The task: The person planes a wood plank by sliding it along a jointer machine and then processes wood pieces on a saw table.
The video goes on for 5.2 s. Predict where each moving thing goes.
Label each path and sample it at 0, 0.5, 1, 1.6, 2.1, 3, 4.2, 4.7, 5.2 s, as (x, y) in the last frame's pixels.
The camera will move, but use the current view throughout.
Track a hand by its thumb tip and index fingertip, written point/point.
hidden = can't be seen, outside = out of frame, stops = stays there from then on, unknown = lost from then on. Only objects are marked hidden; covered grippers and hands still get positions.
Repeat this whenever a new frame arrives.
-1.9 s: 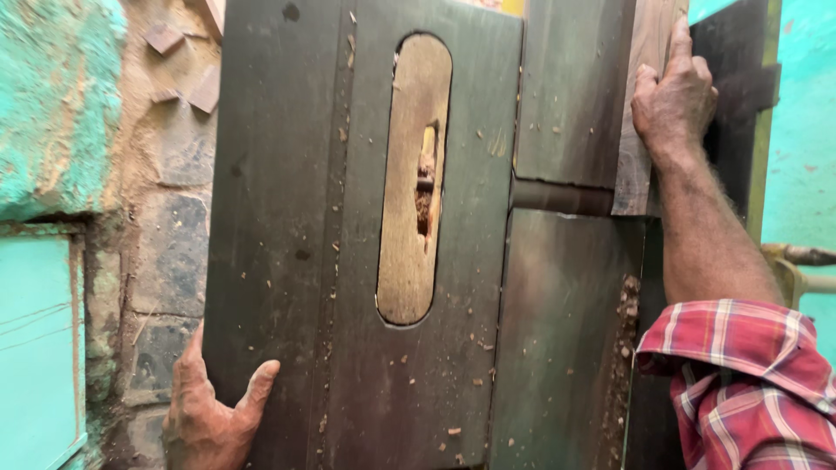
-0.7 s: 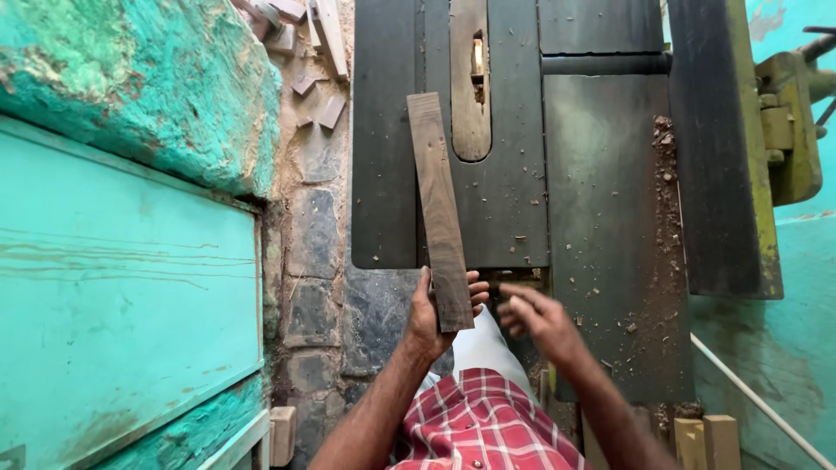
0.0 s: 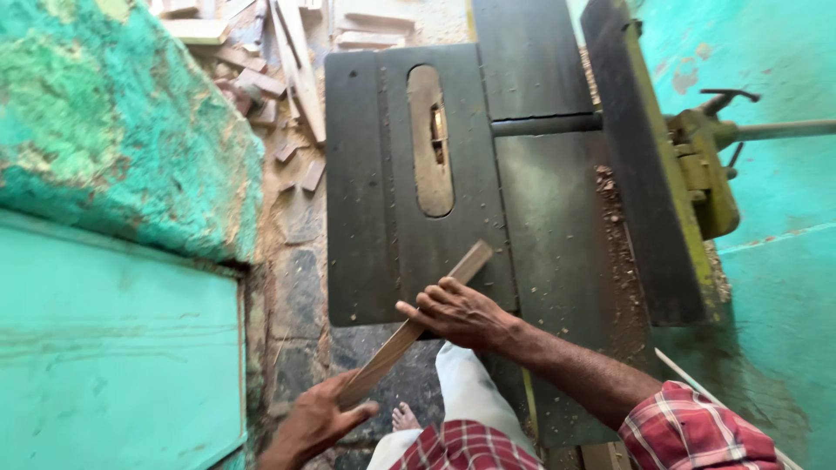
dark brown wooden plank: (411, 329) (566, 203) (601, 206) (604, 189) (603, 167) (601, 140) (596, 90) (585, 60) (572, 31)
left hand: (373, 399)/(364, 367) (532, 196)/(523, 160) (588, 228)/(610, 198) (598, 195)/(614, 169) (600, 172)/(613, 144) (367, 160)/(322, 145) (376, 170)/(329, 153) stops
right hand: (428, 321)/(399, 301) (567, 261)/(586, 223) (588, 246)/(609, 211) (600, 217)/(613, 182) (599, 195)/(611, 157) (598, 166)/(612, 127) (602, 101)/(610, 62) (592, 71)/(597, 31) (573, 50)/(585, 11)

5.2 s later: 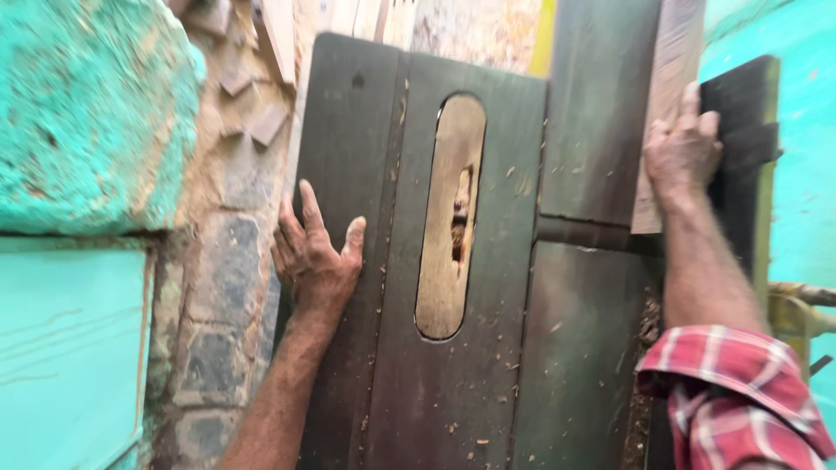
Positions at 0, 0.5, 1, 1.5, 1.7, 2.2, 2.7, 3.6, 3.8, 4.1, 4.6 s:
dark brown wooden plank: (669, 94) (412, 265) (376, 278) (379, 276) (381, 278) (375, 279) (385, 312) (602, 357) (624, 339) (628, 333) (629, 311)
left hand: (362, 225)/(302, 184) (366, 349)/(412, 367) (316, 379)/(360, 382) (321, 377)/(362, 377) (327, 379)/(367, 378) (331, 377)/(370, 389) (351, 412)/(392, 445) (325, 391)/(324, 364) (328, 347)/(284, 307) (338, 350)/(285, 306) (339, 356)/(282, 310)
right hand: (658, 120)/(697, 74) (435, 279)/(439, 249) (408, 430)/(402, 400) (392, 444)/(393, 410) (396, 440)/(397, 405) (408, 448)/(402, 419) (412, 363)/(423, 323) (586, 340)/(627, 318) (607, 319)/(650, 297) (613, 313)/(654, 289) (611, 295)/(650, 271)

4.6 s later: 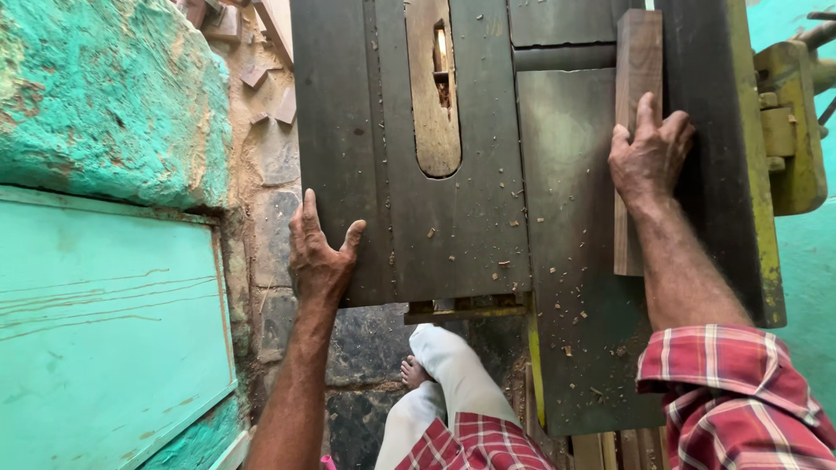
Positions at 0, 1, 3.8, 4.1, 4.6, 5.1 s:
dark brown wooden plank: (636, 137) (629, 90) (471, 80) (388, 166) (380, 165) (388, 162)
left hand: (364, 226)/(308, 192) (369, 233)/(306, 195) (402, 234)/(398, 214) (375, 260)/(391, 264) (329, 243)/(373, 266) (370, 289)/(358, 257)
right hand: (614, 127)/(647, 88) (608, 79)/(636, 38) (483, 29)/(455, 33) (410, 159)/(401, 157) (390, 282)/(388, 263) (384, 283)/(396, 252)

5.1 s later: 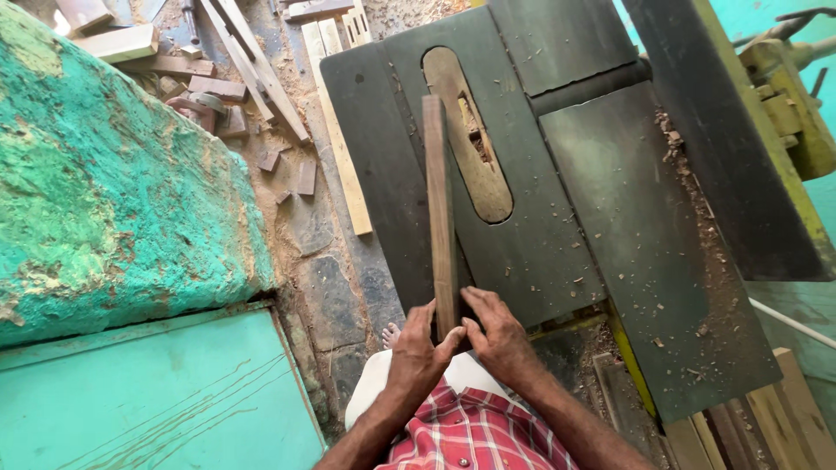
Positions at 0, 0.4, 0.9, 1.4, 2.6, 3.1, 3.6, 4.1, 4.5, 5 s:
dark brown wooden plank: (440, 215) (446, 214) (434, 219) (442, 155) (422, 239) (407, 255) (419, 259) (514, 291) (607, 197) (645, 198)
left hand: (458, 329)/(436, 303) (478, 328)/(447, 297) (436, 303)/(446, 303) (409, 192)/(448, 191) (415, 311)/(452, 327) (415, 325)/(452, 345) (435, 345)/(459, 359) (469, 285)/(460, 250) (626, 259)/(596, 243) (441, 248)/(404, 231)
right hand: (468, 321)/(469, 291) (482, 330)/(473, 302) (484, 330)/(478, 292) (488, 269)/(486, 201) (454, 347)/(453, 312) (416, 325)/(430, 278) (437, 306)/(441, 291) (501, 334)/(527, 276) (620, 290)/(643, 247) (631, 220)/(654, 184)

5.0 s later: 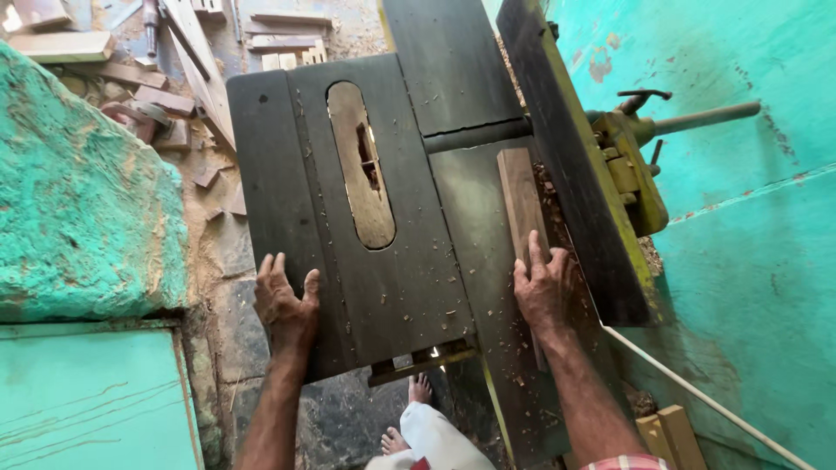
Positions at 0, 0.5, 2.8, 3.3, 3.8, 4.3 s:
dark brown wooden plank: (528, 245) (525, 211) (480, 55) (333, 229) (256, 200) (257, 187)
left hand: (325, 273)/(290, 253) (317, 269)/(269, 254) (337, 295)/(279, 269) (349, 314)/(366, 313) (228, 254)/(281, 259) (228, 215)/(286, 228)
right hand: (516, 265)/(535, 233) (512, 225)/(526, 191) (464, 36)/(469, 12) (350, 209)/(326, 218) (309, 264)/(301, 229) (305, 249)/(295, 213)

